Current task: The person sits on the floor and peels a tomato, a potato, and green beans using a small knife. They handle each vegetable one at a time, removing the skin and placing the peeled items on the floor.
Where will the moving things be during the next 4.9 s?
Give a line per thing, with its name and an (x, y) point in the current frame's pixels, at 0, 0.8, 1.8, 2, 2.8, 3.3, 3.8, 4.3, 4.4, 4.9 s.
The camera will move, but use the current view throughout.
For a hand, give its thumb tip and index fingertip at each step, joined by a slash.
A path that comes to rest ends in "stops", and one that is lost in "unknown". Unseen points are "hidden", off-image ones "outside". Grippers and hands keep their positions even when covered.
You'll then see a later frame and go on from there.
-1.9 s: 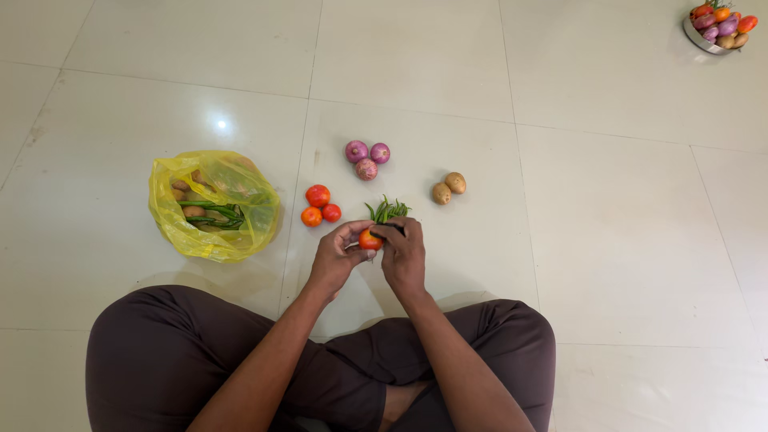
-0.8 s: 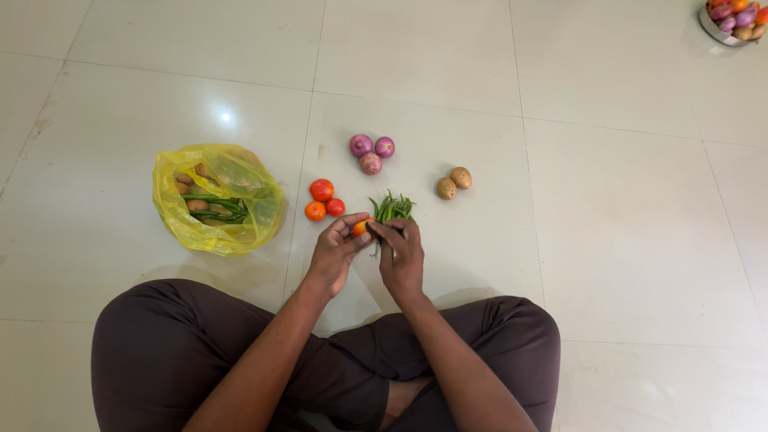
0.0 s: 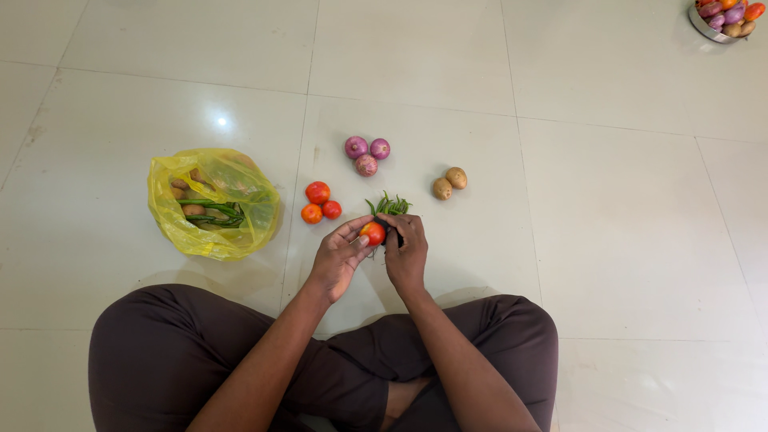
red tomato: (373, 233) (365, 228) (367, 231) (357, 224) (367, 234) (356, 222) (363, 224) (364, 220) (360, 219) (366, 226)
small black cloth: (388, 229) (379, 236) (382, 231) (371, 238) (387, 226) (374, 236) (386, 228) (379, 236) (377, 235) (383, 226)
left hand: (366, 238)/(371, 218) (371, 241)/(367, 215) (364, 234)/(360, 220) (360, 231)/(356, 214) (372, 245)/(370, 218) (361, 231)/(352, 216) (363, 231)/(361, 217) (362, 232)/(359, 209) (362, 231)/(355, 207) (371, 241)/(363, 216)
right hand: (393, 230)/(382, 214) (382, 240)/(370, 226) (388, 232)/(379, 214) (378, 240)/(368, 220) (388, 235)/(373, 220) (377, 241)/(367, 222) (382, 236)/(369, 221) (380, 234)/(379, 213) (380, 234)/(377, 216) (386, 234)/(376, 217)

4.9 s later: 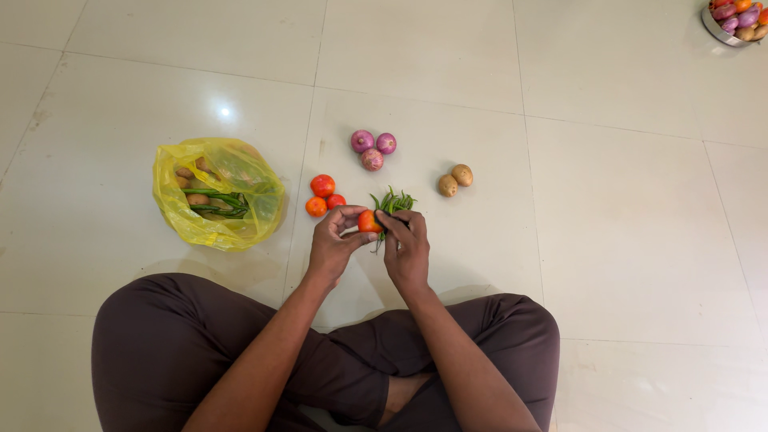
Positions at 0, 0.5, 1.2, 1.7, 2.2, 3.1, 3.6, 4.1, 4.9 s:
small black cloth: (386, 222) (389, 228) (385, 225) (379, 234) (391, 230) (380, 238) (385, 229) (386, 228) (379, 229)
left hand: (374, 237)/(366, 212) (371, 233)/(363, 211) (369, 227)/(367, 212) (366, 230)/(360, 208) (371, 242)/(368, 213) (364, 234)/(359, 211) (365, 230)/(365, 214) (368, 235)/(366, 213) (362, 225)/(366, 210)

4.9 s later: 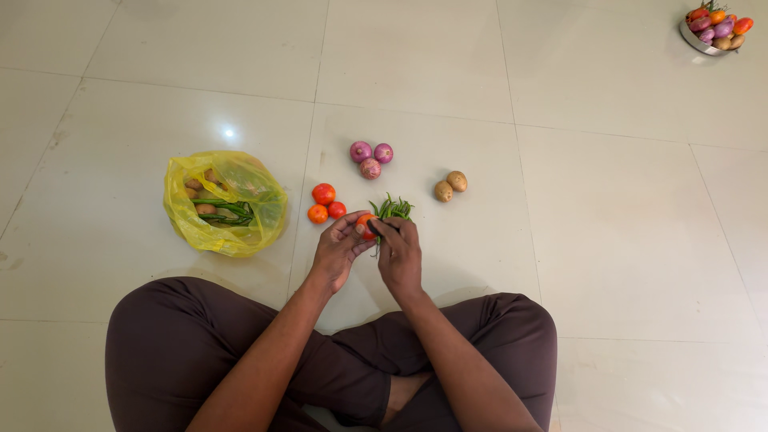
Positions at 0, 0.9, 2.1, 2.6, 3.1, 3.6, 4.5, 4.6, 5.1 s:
red tomato: (366, 226) (370, 231) (367, 230) (364, 229) (359, 228) (355, 226) (347, 224) (351, 225) (364, 229)
small black cloth: (379, 229) (382, 227) (456, 201) (407, 212) (377, 233) (370, 235) (366, 240) (368, 238) (378, 230)
left hand: (364, 226)/(367, 214) (370, 233)/(370, 218) (367, 231)/(368, 217) (363, 235)/(363, 217) (355, 222)/(357, 213) (350, 224)/(355, 211) (350, 229)/(341, 213) (353, 228)/(348, 214) (366, 236)/(361, 218)
right hand: (386, 236)/(376, 220) (385, 236)/(372, 222) (466, 194)/(465, 181) (412, 214)/(402, 200) (381, 233)/(372, 219) (376, 236)/(368, 219) (373, 242)/(362, 227) (374, 241)/(364, 225) (382, 233)/(373, 218)

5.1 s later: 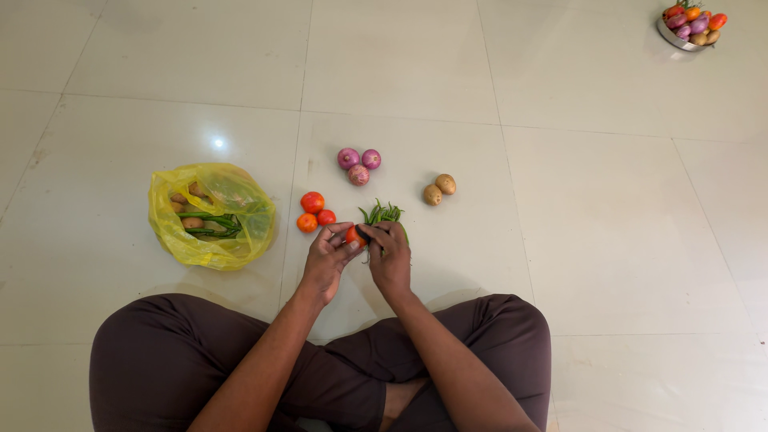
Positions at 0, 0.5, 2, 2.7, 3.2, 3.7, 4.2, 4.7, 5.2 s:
red tomato: (355, 236) (357, 236) (328, 220) (335, 197) (330, 203) stops
small black cloth: (368, 236) (369, 234) (368, 246) (381, 232) (385, 232) (386, 231) (525, 195) (453, 219) (433, 225)
yellow plastic bag of vegetables: (212, 216) (212, 216) (212, 216) (212, 216) (212, 216) (212, 216) (212, 216) (236, 220) (229, 210)
left hand: (356, 243)/(351, 225) (360, 249)/(354, 224) (329, 221)/(320, 209) (340, 211)/(342, 193) (313, 207)/(317, 193) (341, 209)/(340, 192) (321, 190)/(317, 174) (216, 228)/(204, 225) (237, 196)/(242, 179)
right hand: (373, 240)/(363, 225) (374, 239)/(366, 224) (371, 244)/(363, 232) (383, 230)/(375, 219) (387, 230)/(379, 218) (387, 230)/(379, 218) (521, 200)/(533, 179) (458, 214)/(457, 202) (430, 219)/(432, 210)

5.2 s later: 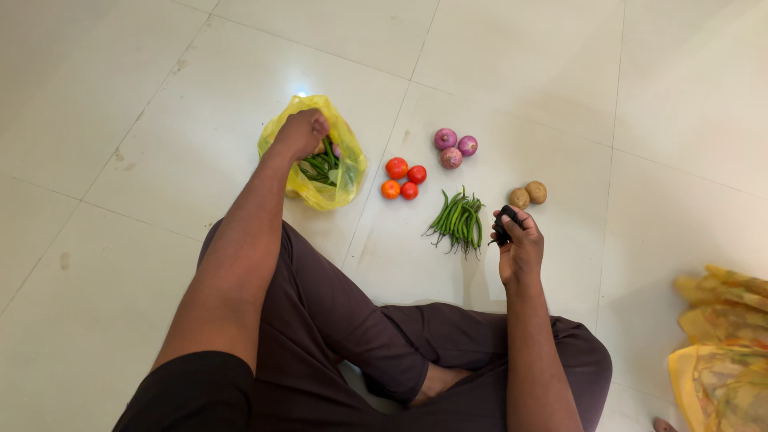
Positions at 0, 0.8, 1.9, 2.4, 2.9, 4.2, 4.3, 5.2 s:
small black cloth: (505, 224) (493, 223) (448, 218) (447, 217) (435, 214) (446, 217) (432, 213) (447, 217)
left hand: (319, 144)/(327, 129) (308, 144)/(301, 126) (427, 224)/(431, 208) (427, 227)/(432, 207) (419, 211)/(422, 202) (427, 226)/(429, 208) (423, 220)/(425, 203) (429, 225)/(433, 209)
right hand: (505, 217)/(508, 208) (489, 216)/(491, 207) (450, 221)/(443, 205) (446, 226)/(438, 208) (441, 228)/(432, 209) (446, 222)/(438, 203) (441, 227)/(434, 208) (450, 220)/(443, 203)

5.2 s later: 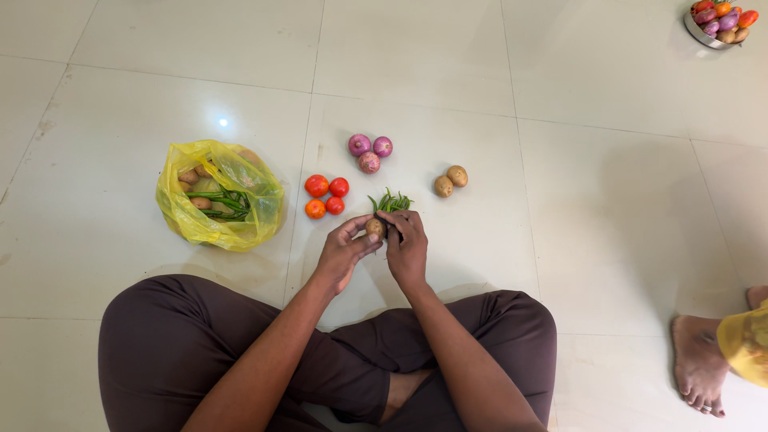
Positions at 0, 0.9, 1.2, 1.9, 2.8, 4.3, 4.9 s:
small black cloth: (389, 224) (377, 230) (393, 227) (445, 203) (387, 223) stops
right hand: (393, 227)/(381, 212) (386, 242)/(371, 229) (395, 227)/(383, 211) (447, 202)/(447, 188) (394, 230)/(377, 214) stops

